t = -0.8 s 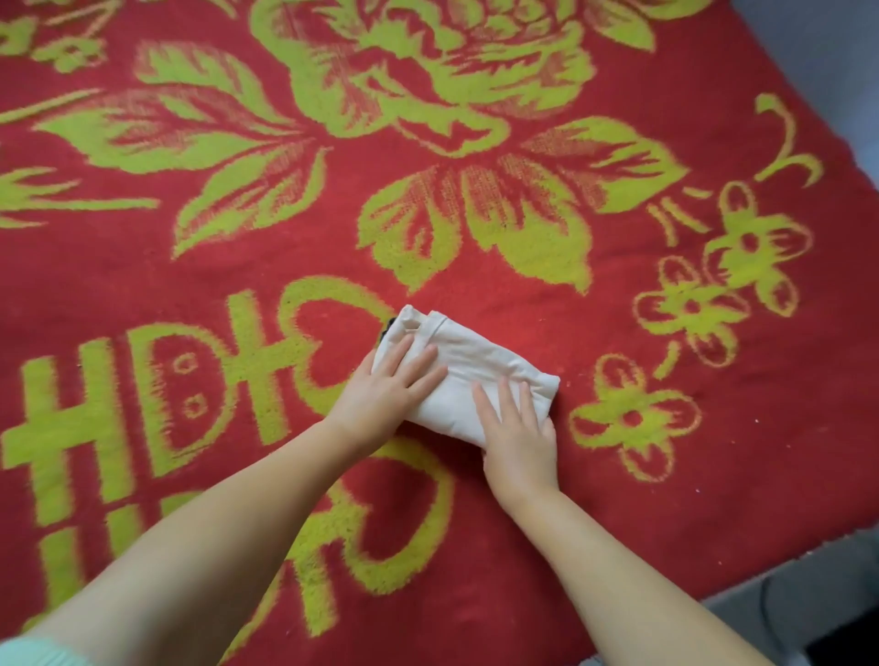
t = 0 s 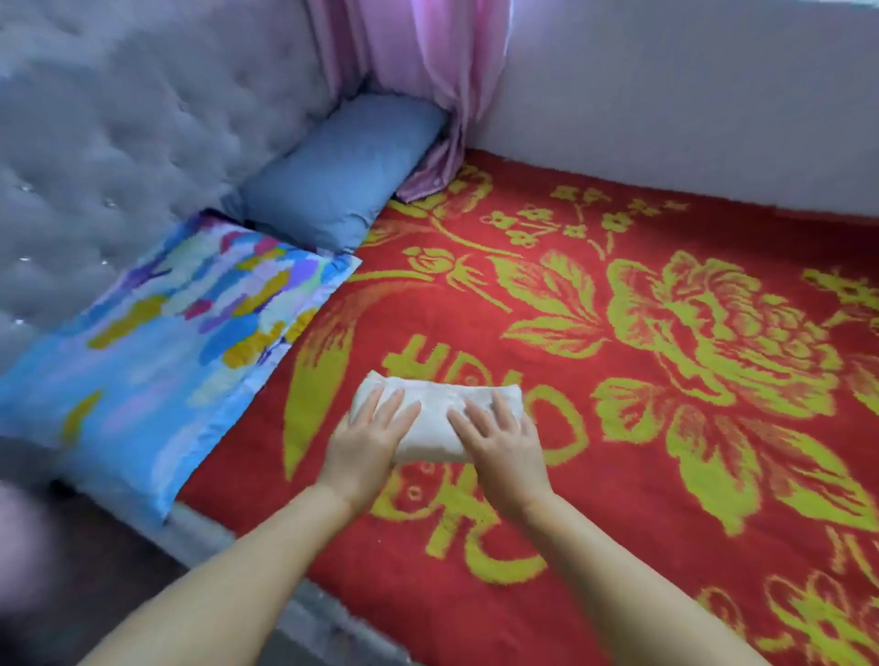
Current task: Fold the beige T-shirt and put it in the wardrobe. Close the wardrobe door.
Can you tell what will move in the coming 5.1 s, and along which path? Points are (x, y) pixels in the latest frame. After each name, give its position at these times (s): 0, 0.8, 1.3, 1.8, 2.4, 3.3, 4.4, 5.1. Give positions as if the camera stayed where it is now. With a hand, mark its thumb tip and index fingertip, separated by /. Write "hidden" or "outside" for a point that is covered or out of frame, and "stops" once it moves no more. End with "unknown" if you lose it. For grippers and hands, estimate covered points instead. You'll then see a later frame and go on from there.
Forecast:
folded beige T-shirt: (435, 416) outside hidden outside outside outside hidden hidden
right hand: (496, 482)/(464, 430) outside outside outside outside outside unknown

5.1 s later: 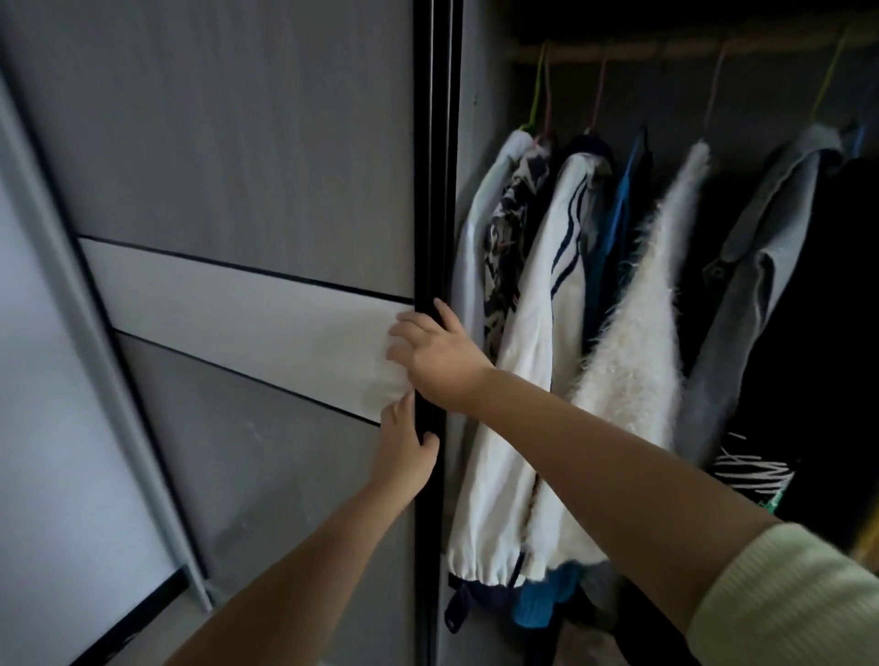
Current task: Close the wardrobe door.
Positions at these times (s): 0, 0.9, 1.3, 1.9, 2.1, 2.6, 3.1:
grey sliding wardrobe door: (261, 327) (338, 349) (420, 370) (641, 371) (725, 380) outside outside
left hand: (424, 433)/(416, 392) (488, 476)/(483, 439) (594, 517)/(612, 477) outside outside outside outside
right hand: (423, 373)/(403, 357) (511, 351)/(504, 364) (661, 381)/(645, 394) outside outside outside outside

